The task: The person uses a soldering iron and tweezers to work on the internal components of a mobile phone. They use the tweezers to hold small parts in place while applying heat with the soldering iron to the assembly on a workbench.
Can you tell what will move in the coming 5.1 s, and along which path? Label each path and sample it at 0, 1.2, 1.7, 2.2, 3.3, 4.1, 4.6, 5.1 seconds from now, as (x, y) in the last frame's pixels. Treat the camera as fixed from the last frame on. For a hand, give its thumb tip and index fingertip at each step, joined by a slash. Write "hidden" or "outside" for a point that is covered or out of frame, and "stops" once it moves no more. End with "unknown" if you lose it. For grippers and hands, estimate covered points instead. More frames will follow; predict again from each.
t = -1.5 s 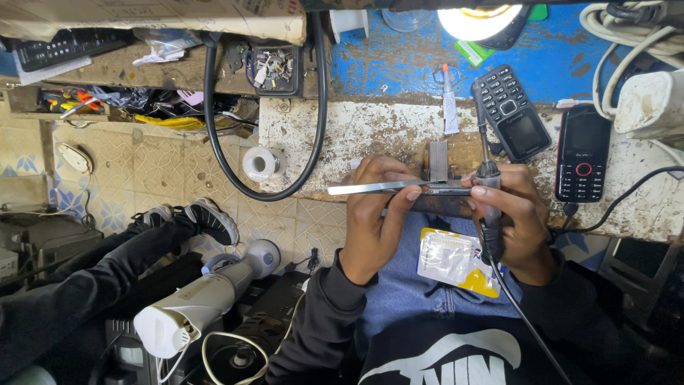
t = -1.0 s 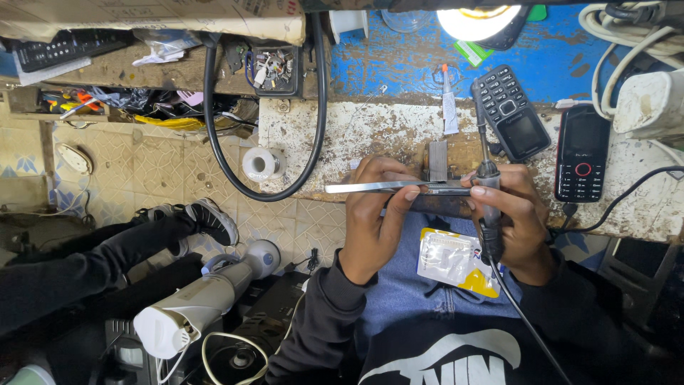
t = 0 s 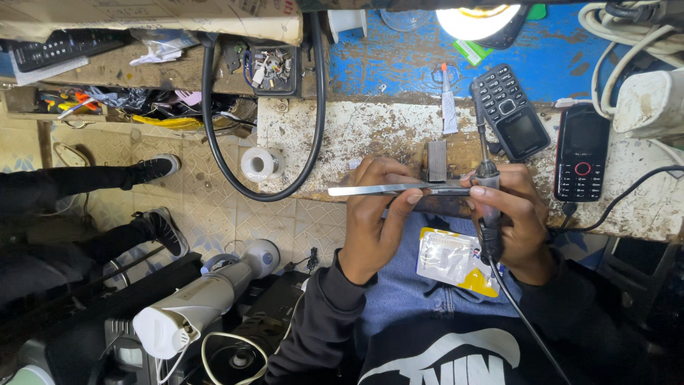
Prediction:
corded soldering iron: (488, 187) (489, 187) (489, 188) (489, 188) (489, 187) (499, 178) (498, 174) (567, 239)
right hand: (468, 194)/(474, 190) (466, 196)/(474, 190) (466, 196)/(476, 190) (467, 197)/(475, 190) (466, 197)/(474, 191) (473, 193)/(488, 177) (467, 193)/(485, 175) (571, 278)/(578, 236)

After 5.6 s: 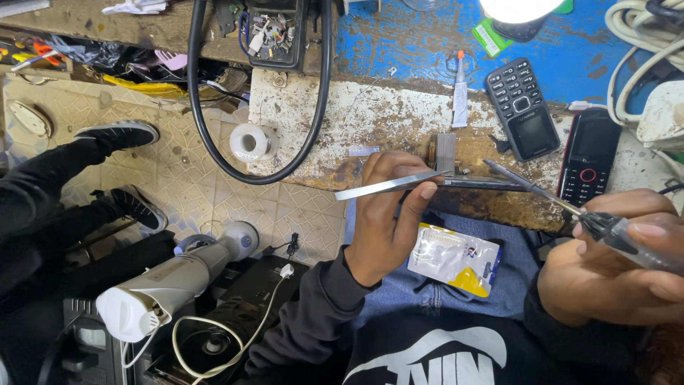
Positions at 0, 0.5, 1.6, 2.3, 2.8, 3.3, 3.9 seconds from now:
corded soldering iron: (615, 235) (617, 234) (615, 235) (611, 234) (606, 233) (607, 235) (596, 245)
right hand: (667, 287)/(636, 232) (675, 290)/(640, 230) (670, 295)/(637, 234) (667, 294)/(636, 233) (664, 293)/(637, 236) (663, 292)/(631, 235) (625, 266)/(616, 242)

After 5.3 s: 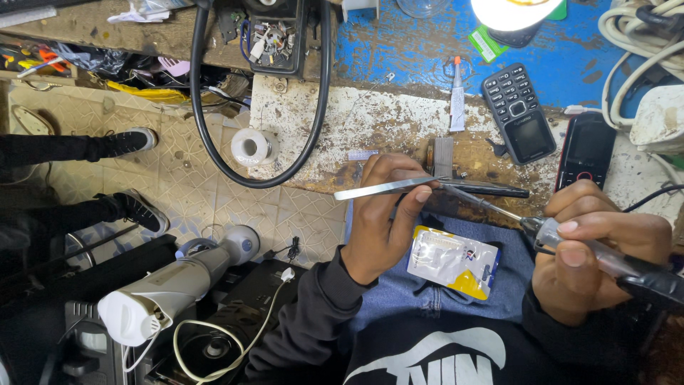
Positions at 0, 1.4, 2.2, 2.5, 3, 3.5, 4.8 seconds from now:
right hand: (582, 241)/(589, 228) (567, 248)/(578, 231) (570, 249)/(581, 232) (569, 250)/(576, 232) (568, 249)/(579, 231) (566, 248)/(571, 232) (562, 248)/(559, 235)

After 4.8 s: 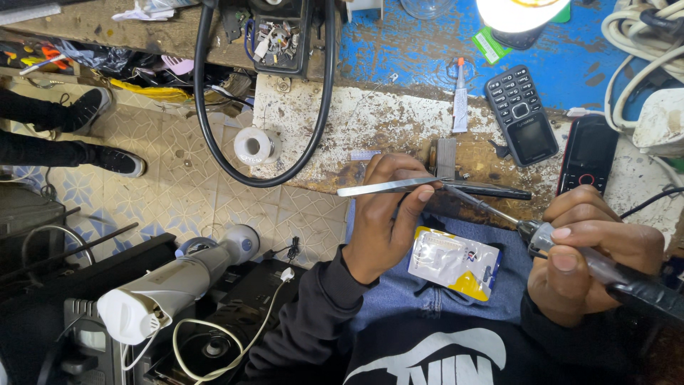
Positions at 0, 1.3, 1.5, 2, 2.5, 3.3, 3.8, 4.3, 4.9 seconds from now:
right hand: (564, 249)/(561, 236) (572, 250)/(580, 233) (561, 248)/(561, 237) (569, 252)/(570, 236) (571, 248)/(571, 235) (565, 244)/(564, 234) (569, 248)/(575, 231) stops

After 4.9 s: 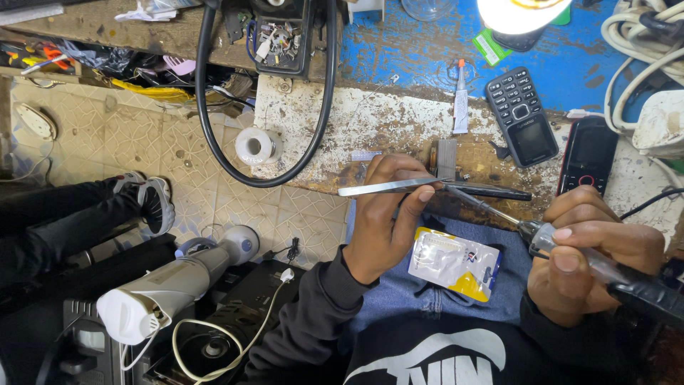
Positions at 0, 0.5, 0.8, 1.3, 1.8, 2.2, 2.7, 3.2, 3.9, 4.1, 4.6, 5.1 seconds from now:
right hand: (570, 250)/(580, 233) (568, 248)/(569, 234) (566, 250)/(564, 238) (565, 248)/(564, 236) (570, 249)/(579, 232) (567, 247)/(573, 232) (564, 250)/(562, 236) (569, 248)/(573, 234) (568, 249)/(573, 233) (571, 251)/(579, 234) (570, 251)/(577, 234) (567, 249)/(570, 235)

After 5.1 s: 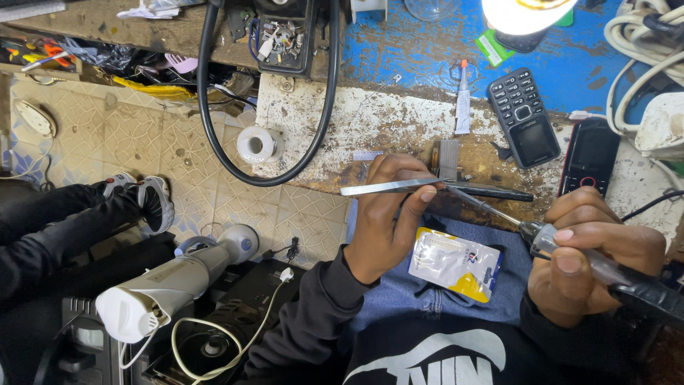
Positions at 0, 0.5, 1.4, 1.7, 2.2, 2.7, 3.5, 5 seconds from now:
corded soldering iron: (570, 250) (571, 251) (573, 252) (572, 251) (572, 252) (572, 251) (463, 157) (310, 107)
left hand: (426, 190)/(438, 182) (426, 189)/(438, 183) (427, 189)/(439, 182) (426, 189)/(438, 183) (426, 190)/(438, 182) (427, 188)/(439, 183) (414, 196)/(422, 190) (418, 197)/(421, 188)
right hand: (569, 250)/(572, 236) (571, 250)/(578, 234) (570, 249)/(575, 236) (571, 250)/(581, 234) (569, 249)/(571, 238) (574, 251)/(582, 234) (445, 156)/(454, 124) (302, 122)/(292, 100)

